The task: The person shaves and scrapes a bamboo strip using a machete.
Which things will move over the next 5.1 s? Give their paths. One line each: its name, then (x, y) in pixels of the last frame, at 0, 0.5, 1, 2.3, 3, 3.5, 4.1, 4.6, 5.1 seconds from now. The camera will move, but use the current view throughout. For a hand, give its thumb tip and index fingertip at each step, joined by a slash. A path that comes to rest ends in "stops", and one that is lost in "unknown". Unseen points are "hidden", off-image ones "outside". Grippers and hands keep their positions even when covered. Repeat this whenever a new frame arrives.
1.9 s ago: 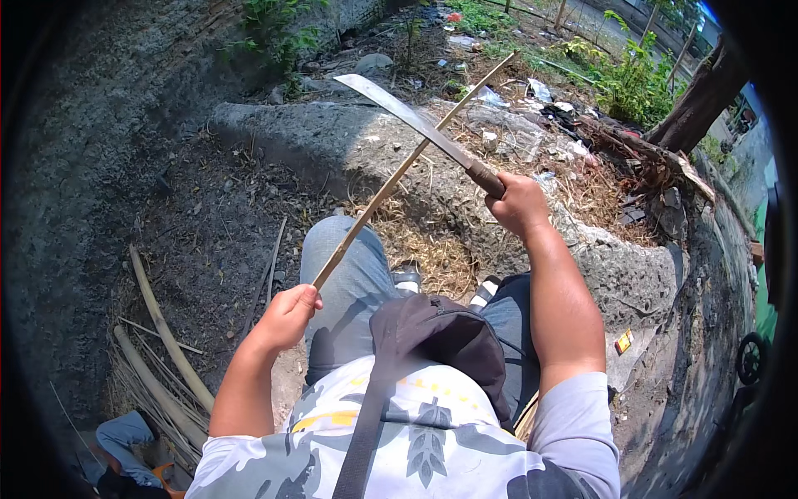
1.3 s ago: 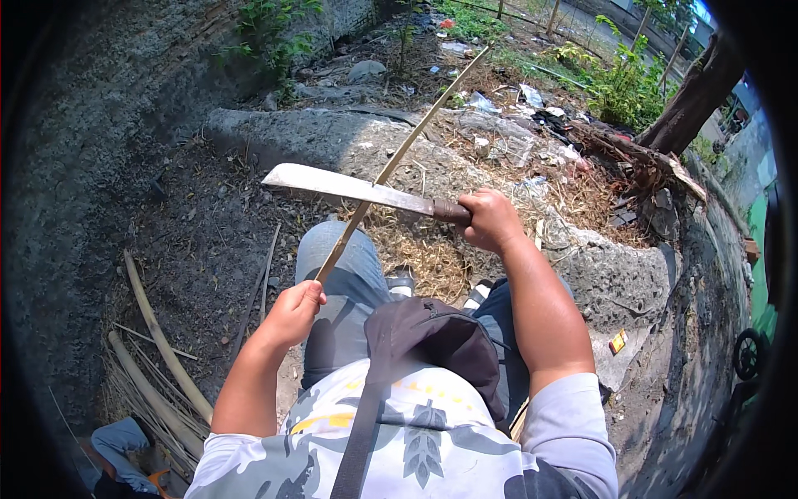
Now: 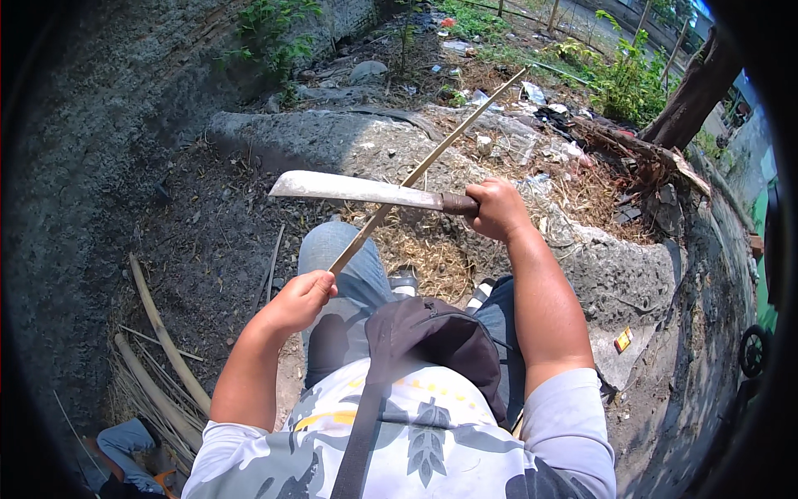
machete with brown handle: (378, 192) (415, 139) (448, 128) (436, 127) (382, 178) (406, 152) (450, 132) (383, 184) (382, 185)
long thin bamboo strip: (408, 183) (371, 189) (396, 202) (389, 192) (384, 183) (391, 184) (403, 206) (384, 203) (396, 205)
left hand: (332, 273)/(334, 297) (300, 298)/(307, 319) (317, 312)/(316, 328) (329, 312)/(324, 323) (341, 302)/(329, 313) (325, 288)/(324, 314) (320, 305)/(315, 322) (314, 310)/(311, 329) (318, 304)/(312, 316)
right hand: (473, 210)/(473, 202) (483, 202)/(484, 191) (498, 197)/(499, 186) (492, 196)/(494, 187) (473, 214)/(473, 204) (481, 202)/(485, 196) (501, 201)/(500, 190) (477, 218)/(474, 207) (474, 221)/(472, 208)

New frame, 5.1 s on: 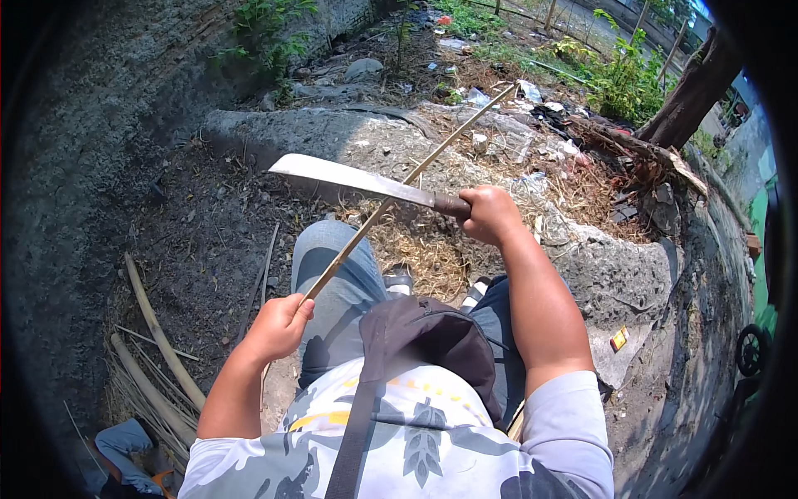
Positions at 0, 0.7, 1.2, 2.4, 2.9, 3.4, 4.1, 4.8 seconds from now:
machete with brown handle: (374, 183) (398, 165) (356, 205) (380, 180) (383, 171) (447, 124) (371, 188) (358, 187)
long thin bamboo strip: (388, 203) (383, 207) (379, 204) (381, 203) (367, 200) (367, 214) (372, 189) (376, 185)
left hand: (310, 303)/(305, 316) (298, 312)/(294, 322) (302, 315)/(297, 327) (302, 322)/(304, 340) (296, 323)/(299, 342) (281, 332)/(279, 353) (301, 308)/(302, 327) (314, 301)/(313, 317)
right hand: (466, 219)/(465, 206) (480, 212)/(480, 203) (452, 226)/(455, 215) (473, 215)/(471, 204) (476, 212)/(476, 203) (500, 195)/(497, 177) (467, 214)/(470, 204) (449, 220)/(455, 209)

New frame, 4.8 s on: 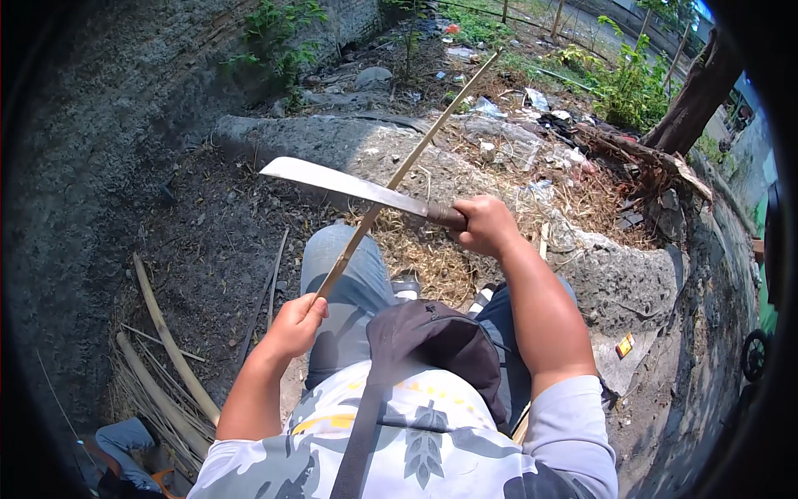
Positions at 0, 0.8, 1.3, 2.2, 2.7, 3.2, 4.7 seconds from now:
machete with brown handle: (370, 192) (376, 199) (388, 180) (383, 206) (422, 145) (373, 222) (424, 147)
long thin bamboo strip: (388, 191) (403, 199) (382, 200) (400, 206) (389, 190) (382, 191) (389, 212)
left hand: (324, 302)/(322, 319) (329, 299)/(325, 315) (317, 302)/(315, 317) (318, 306)/(315, 319) (310, 304)/(314, 323) (327, 304)/(317, 312) (315, 326)/(310, 334)
right hand: (459, 226)/(465, 216) (470, 224)/(466, 212) (459, 225)/(468, 212) (471, 221)/(473, 212) (481, 205)/(491, 201) (464, 231)/(465, 220) (482, 207)/(482, 198)

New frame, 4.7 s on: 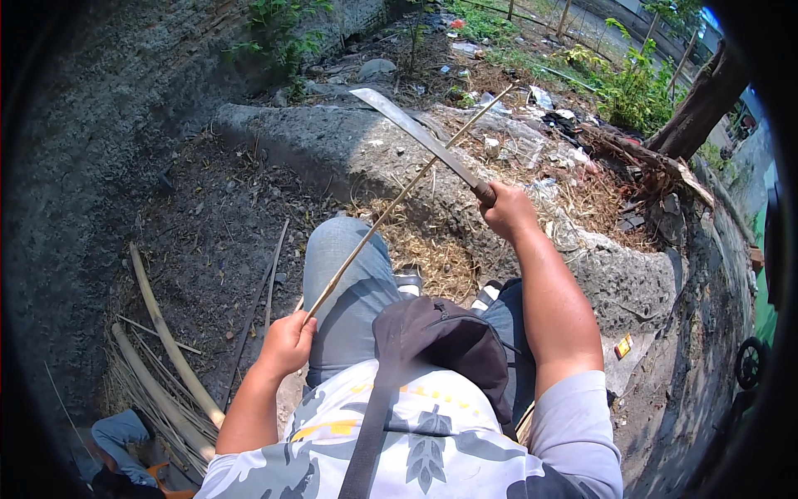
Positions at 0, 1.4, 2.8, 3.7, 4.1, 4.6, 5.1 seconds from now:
machete with brown handle: (429, 142) (371, 231) (384, 226) (461, 153) (391, 215) (469, 156) (500, 146)
long thin bamboo strip: (393, 207) (398, 214) (402, 212) (406, 214) (407, 212) (403, 215) (401, 228)
left hand: (315, 323)/(309, 331) (310, 315)/(301, 329) (313, 307)/(303, 322) (319, 302)/(306, 317) (314, 301)/(307, 317) (314, 297)/(313, 314) (311, 309)/(300, 322)
right hand: (486, 204)/(487, 196) (460, 234)/(461, 225) (466, 232)/(467, 225) (511, 210)/(507, 204) (479, 232)/(472, 224) (514, 212)/(513, 205) (529, 210)/(530, 203)

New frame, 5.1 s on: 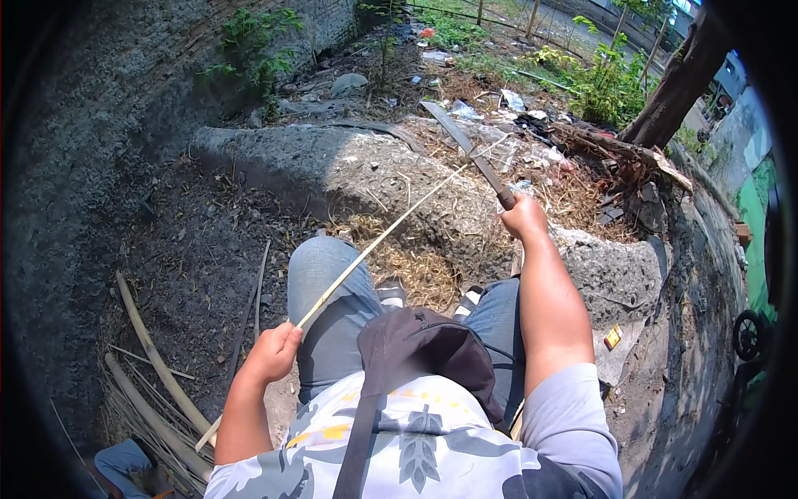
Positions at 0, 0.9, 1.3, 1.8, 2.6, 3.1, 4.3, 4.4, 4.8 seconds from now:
machete with brown handle: (471, 151) (413, 159) (371, 215) (407, 172) (405, 172) (430, 150) (433, 165) (410, 174) (460, 135)
long thin bamboo strip: (378, 241) (358, 225) (356, 217) (336, 239) (346, 243) (333, 241) (320, 242) (327, 239) (336, 230)
left hand: (296, 326)/(286, 340) (294, 327)/(286, 322) (289, 320)/(284, 334) (267, 328)/(259, 342) (279, 327)/(270, 340) (260, 335)/(253, 349) (249, 327)/(242, 347) (259, 323)/(250, 341) (233, 317)/(225, 340)
right hand: (504, 212)/(505, 205) (462, 216)/(472, 208) (459, 228)/(458, 219) (480, 216)/(478, 206) (476, 211)/(476, 207) (475, 215)/(480, 210) (465, 226)/(472, 220) (466, 228)/(465, 217) (499, 202)/(500, 194)

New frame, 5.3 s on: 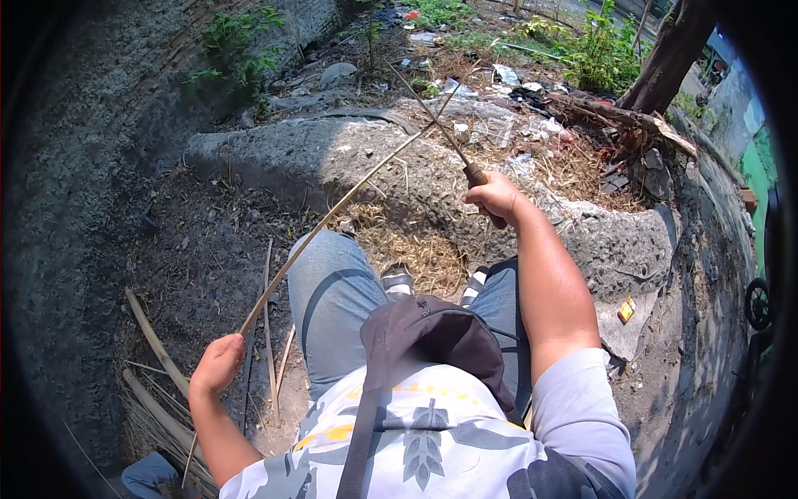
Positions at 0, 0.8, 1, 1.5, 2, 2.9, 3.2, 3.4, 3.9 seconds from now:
machete with brown handle: (443, 132) (426, 151) (434, 134) (347, 216) (534, 134) (461, 88) (431, 98) (425, 106) (460, 57)
long thin bamboo strip: (318, 228) (309, 259) (307, 248) (317, 242) (244, 242) (297, 215) (297, 220) (300, 219) (283, 198)
left hand: (239, 333)/(239, 357) (236, 357)/(234, 379) (237, 355)/(238, 376) (254, 341)/(258, 363) (200, 373)/(209, 393) (243, 338)/(255, 363) (248, 343)/(261, 368) (254, 340)/(265, 362) (253, 322)/(267, 339)
right hand: (465, 199)/(472, 196) (491, 193)/(489, 184) (471, 203)/(475, 195) (438, 222)/(435, 212) (515, 176)/(518, 180) (478, 170)/(487, 165) (464, 174)/(477, 171) (464, 179)/(476, 175) (476, 154)/(488, 150)

